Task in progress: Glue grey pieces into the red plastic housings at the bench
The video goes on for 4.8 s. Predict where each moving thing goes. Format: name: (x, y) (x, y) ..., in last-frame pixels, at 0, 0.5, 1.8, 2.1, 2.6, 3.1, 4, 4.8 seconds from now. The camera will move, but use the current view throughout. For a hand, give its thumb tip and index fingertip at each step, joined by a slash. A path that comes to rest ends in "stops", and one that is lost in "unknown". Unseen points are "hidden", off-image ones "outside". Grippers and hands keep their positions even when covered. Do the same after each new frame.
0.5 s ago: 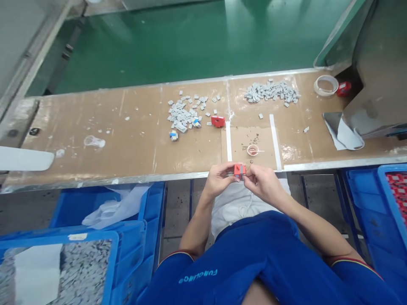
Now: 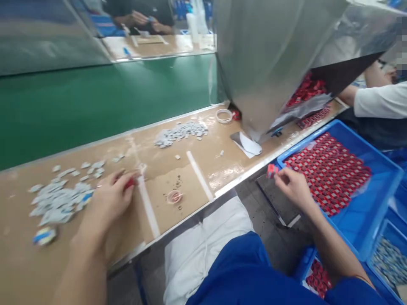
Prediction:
red plastic housing: (130, 182) (108, 209) (139, 227) (146, 223) (145, 224) (142, 225) (126, 235) (128, 238)
thin glue applicator stick: (177, 197) (177, 197) (175, 192) (176, 194) (154, 213) (150, 216) (170, 201) (170, 201)
small grey piece: (177, 157) (177, 157) (177, 157) (177, 157) (177, 157) (177, 157) (177, 157) (203, 170)
left hand: (137, 179)/(141, 175) (110, 206)/(107, 199) (161, 223)/(159, 211) (162, 221)/(161, 211) (163, 220)/(161, 211) (162, 219)/(161, 211) (152, 228)/(147, 208) (152, 233)/(153, 212)
right hand: (273, 174)/(277, 180) (290, 120)/(297, 125) (174, 190)/(181, 189) (178, 187)/(187, 187) (157, 212)/(157, 213) (156, 212)/(155, 215) (179, 157)/(177, 155) (203, 169)/(206, 169)

